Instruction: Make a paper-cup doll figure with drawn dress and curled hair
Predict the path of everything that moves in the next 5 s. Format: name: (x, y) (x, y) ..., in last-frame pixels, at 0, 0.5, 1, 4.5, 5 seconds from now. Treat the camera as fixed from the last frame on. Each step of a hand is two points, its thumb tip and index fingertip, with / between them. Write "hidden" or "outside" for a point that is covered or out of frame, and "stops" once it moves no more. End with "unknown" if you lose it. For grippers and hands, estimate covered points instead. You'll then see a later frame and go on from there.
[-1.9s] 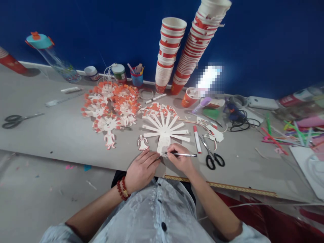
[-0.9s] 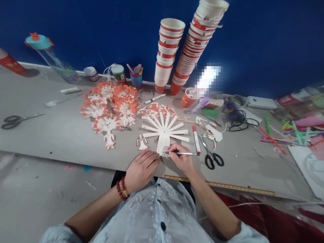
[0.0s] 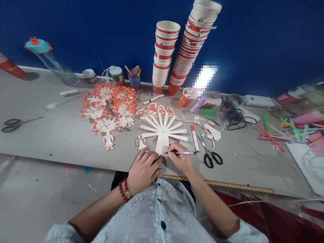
black and clear pen: (181, 153) (181, 153) (182, 153) (222, 178) (191, 163)
left hand: (162, 168)/(164, 159) (161, 169)/(165, 158) (161, 169)/(164, 158) (148, 166)/(155, 162) (150, 157)/(156, 154)
right hand: (170, 151)/(170, 155) (170, 151)/(171, 155) (170, 151)/(170, 155) (198, 156)/(190, 150) (188, 150)/(181, 144)

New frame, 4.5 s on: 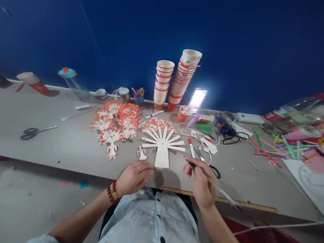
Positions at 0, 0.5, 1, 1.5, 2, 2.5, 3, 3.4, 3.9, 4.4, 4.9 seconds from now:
black and clear pen: (213, 184) (189, 175) (183, 153) stops
white marker with red end: (192, 149) (192, 149) (193, 146) (176, 179) (180, 190) (232, 182) (180, 160) (175, 157) (173, 156) stops
red marker cap: (190, 141) (190, 141) (190, 139) (161, 172) (160, 191) hidden hidden hidden hidden hidden hidden
left hand: (148, 175)/(154, 172) (150, 167)/(156, 165) (147, 164)/(154, 162) (164, 173)/(164, 170) (162, 195)/(158, 200) (141, 176)/(131, 192) (155, 165)/(155, 163) stops
right hand: (193, 165)/(186, 160) (186, 162)/(179, 156) (197, 150)/(194, 142) (179, 179)/(174, 177) (166, 178)/(166, 191) (210, 167)/(209, 182) (171, 154)/(171, 153) (167, 153)/(167, 154) stops

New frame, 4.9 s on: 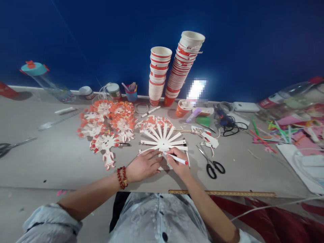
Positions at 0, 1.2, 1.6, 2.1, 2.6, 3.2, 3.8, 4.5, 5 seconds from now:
left hand: (159, 171)/(158, 167) (133, 139)/(138, 144) (137, 141)/(137, 148) (156, 165)/(159, 162) (158, 166)/(161, 161) stops

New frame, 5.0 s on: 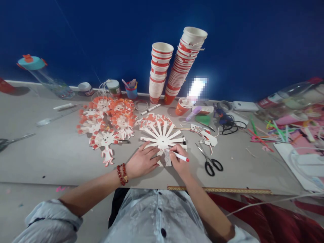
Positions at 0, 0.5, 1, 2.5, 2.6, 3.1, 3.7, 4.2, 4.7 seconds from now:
left hand: (158, 164)/(161, 158) (158, 164)/(161, 157) (158, 164)/(161, 158) (158, 164)/(160, 158) (158, 164)/(160, 158) (158, 164)/(161, 158) (134, 136)/(138, 140) (142, 145)/(144, 147) (156, 164)/(161, 158)

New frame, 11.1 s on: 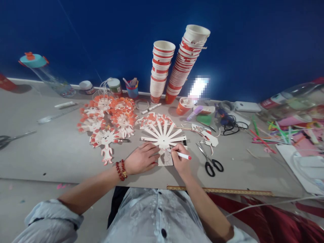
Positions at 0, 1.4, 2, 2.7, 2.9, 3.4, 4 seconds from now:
white marker with red end: (181, 155) (196, 162) (195, 200) (192, 202) (190, 201) (185, 199) (184, 202)
red marker cap: hidden (147, 153) (162, 192) (168, 203) (168, 204) (166, 203) hidden
left hand: (157, 162)/(161, 156) (152, 152)/(149, 155) (170, 197)/(164, 201) (178, 208)/(174, 207) (181, 212)/(175, 204) (181, 212)/(173, 200) (169, 203)/(164, 202)
right hand: (173, 150)/(173, 154) (188, 154)/(189, 157) (184, 193)/(185, 197) (180, 195)/(183, 203) (178, 197)/(180, 204) (175, 194)/(178, 203) (177, 200)/(175, 205)

